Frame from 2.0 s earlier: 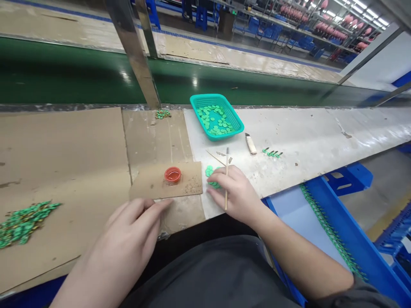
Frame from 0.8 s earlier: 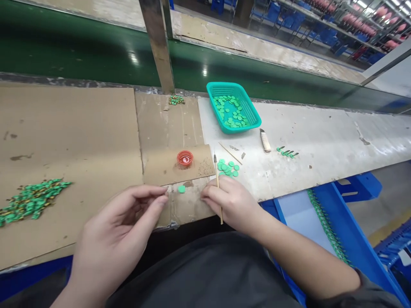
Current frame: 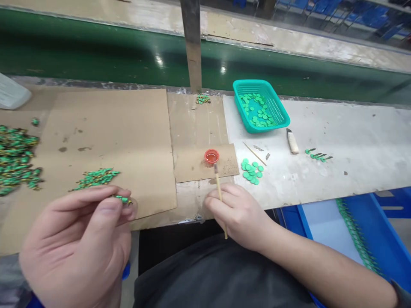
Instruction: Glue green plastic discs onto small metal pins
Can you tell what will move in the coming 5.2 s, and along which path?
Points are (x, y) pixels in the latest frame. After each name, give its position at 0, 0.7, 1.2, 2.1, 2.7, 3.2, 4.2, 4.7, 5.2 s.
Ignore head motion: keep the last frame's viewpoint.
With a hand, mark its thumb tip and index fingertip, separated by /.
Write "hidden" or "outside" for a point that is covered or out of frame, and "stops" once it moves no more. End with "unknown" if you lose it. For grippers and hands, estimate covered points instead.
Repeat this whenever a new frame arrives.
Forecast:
wooden-handled glue brush: (221, 201) (253, 189) (246, 185) (237, 144) (269, 170) (265, 174) (259, 209) (258, 206) (271, 166)
green plastic disc: (198, 189) (230, 191) (226, 190) (225, 187) stops
small green and gold pin: (123, 200) (206, 193) hidden hidden hidden hidden hidden hidden hidden
left hand: (123, 194)/(109, 194) (204, 196)/(194, 188) (210, 199)/(208, 193) (210, 206)/(223, 196) (208, 208)/(226, 198) (211, 208)/(223, 195) stops
right hand: (214, 201)/(208, 212) (236, 192)/(229, 187) (235, 190)/(226, 187) (219, 146)/(216, 158) (248, 170)/(238, 170) (243, 174)/(238, 174) (235, 202)/(231, 199) (234, 200)/(230, 197) (248, 167)/(241, 167)

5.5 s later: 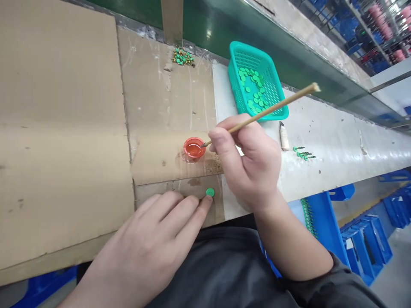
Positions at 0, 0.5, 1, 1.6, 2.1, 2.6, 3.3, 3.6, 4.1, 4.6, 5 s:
wooden-handled glue brush: (258, 116) (251, 117) (274, 164) (280, 222) (272, 217) (271, 215) (268, 213) (236, 208) (256, 192) (272, 181) (274, 180)
small green and gold pin: hidden hidden hidden hidden hidden hidden hidden hidden (200, 202) (208, 194) (209, 195)
left hand: (186, 220)/(206, 202) (186, 221)/(205, 203) (188, 222)/(207, 202) (192, 223)/(209, 200) (191, 221)/(207, 199) (191, 221)/(207, 200) (186, 220)/(211, 205) (176, 223)/(184, 215) (192, 203)/(184, 196) (206, 194)/(195, 186) (208, 192)/(196, 185)
right hand: (215, 130)/(212, 145) (212, 128)/(209, 144) (244, 167)/(239, 171) (240, 209)/(230, 205) (232, 206)/(224, 205) (233, 207)/(224, 205) (240, 198)/(231, 194) (224, 197)/(217, 207) (255, 196)/(245, 182) (254, 194)/(270, 181) (260, 193)/(267, 185)

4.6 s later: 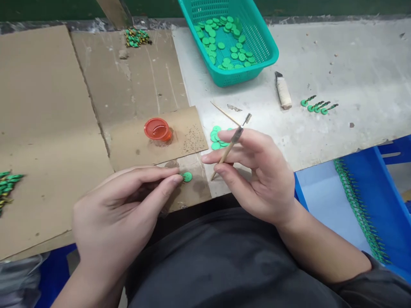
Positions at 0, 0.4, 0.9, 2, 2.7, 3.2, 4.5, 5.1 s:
wooden-handled glue brush: (230, 147) (237, 146) (236, 148) (180, 133) (160, 153) (192, 152) (198, 156) (199, 161)
left hand: (176, 176)/(167, 170) (179, 174)/(170, 169) (184, 177)/(180, 178) (181, 183)/(191, 175) (180, 186)/(188, 175) (181, 185)/(191, 177) (181, 183)/(188, 181) (181, 184)/(186, 183)
right hand: (218, 167)/(214, 147) (223, 165)/(219, 153) (224, 168)/(222, 163) (200, 164)/(190, 175) (199, 171)/(179, 177) (204, 178)/(188, 179) (204, 178)/(183, 177) (203, 179)/(189, 184)

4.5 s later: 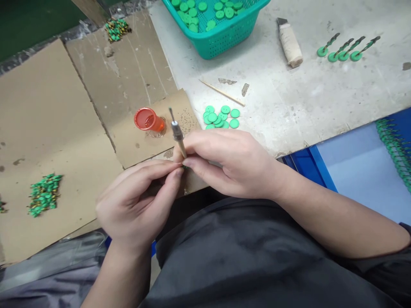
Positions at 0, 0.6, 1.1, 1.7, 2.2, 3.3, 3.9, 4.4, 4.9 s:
wooden-handled glue brush: (179, 139) (180, 144) (183, 147) (183, 154) (186, 138) (227, 125) (225, 131) (219, 138) (220, 136)
green plastic disc: hidden hidden hidden hidden hidden (173, 180) (150, 208) (145, 220) (147, 219)
small green and gold pin: hidden hidden hidden hidden hidden (161, 175) (129, 200) (118, 217) (121, 217)
left hand: (177, 171)/(181, 168) (177, 172)/(179, 170) (178, 171)/(180, 170) (178, 172)/(180, 171) (179, 171)/(182, 167) (159, 168)/(155, 171) (122, 188)/(126, 197) (98, 208)/(110, 213) (97, 201)/(111, 215)
right hand: (188, 162)/(167, 163) (187, 163)/(172, 169) (188, 163)/(169, 172) (188, 162)/(170, 168) (191, 158)/(179, 168) (204, 153)/(204, 166) (203, 154)/(197, 161) (203, 156)/(197, 164) (204, 156)/(198, 166)

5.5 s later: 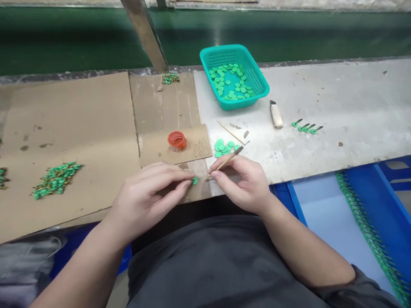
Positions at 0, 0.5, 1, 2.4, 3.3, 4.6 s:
wooden-handled glue brush: (227, 161) (227, 155) (218, 152) (228, 146) (232, 151) (286, 179)
green plastic disc: (195, 181) (197, 182) (200, 180) (199, 181) (195, 187) (269, 148)
small green and gold pin: (191, 180) (195, 181) (199, 180) (197, 180) (190, 182) (270, 142)
left hand: (187, 180)/(194, 179) (193, 183)/(195, 183) (196, 181)/(196, 176) (195, 181)/(193, 179) (188, 179)/(186, 178) (288, 138)/(265, 142)
right hand: (211, 174)/(211, 175) (204, 177)/(210, 182) (196, 176)/(205, 184) (203, 168)/(210, 175) (215, 172)/(212, 177) (275, 187)/(270, 188)

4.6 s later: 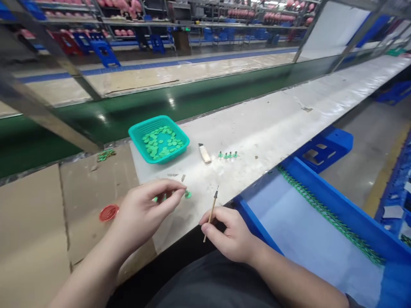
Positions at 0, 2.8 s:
green plastic disc: (188, 195) (192, 170)
small green and gold pin: (186, 191) (194, 164)
right hand: (202, 227)/(200, 229) (176, 198)/(173, 196)

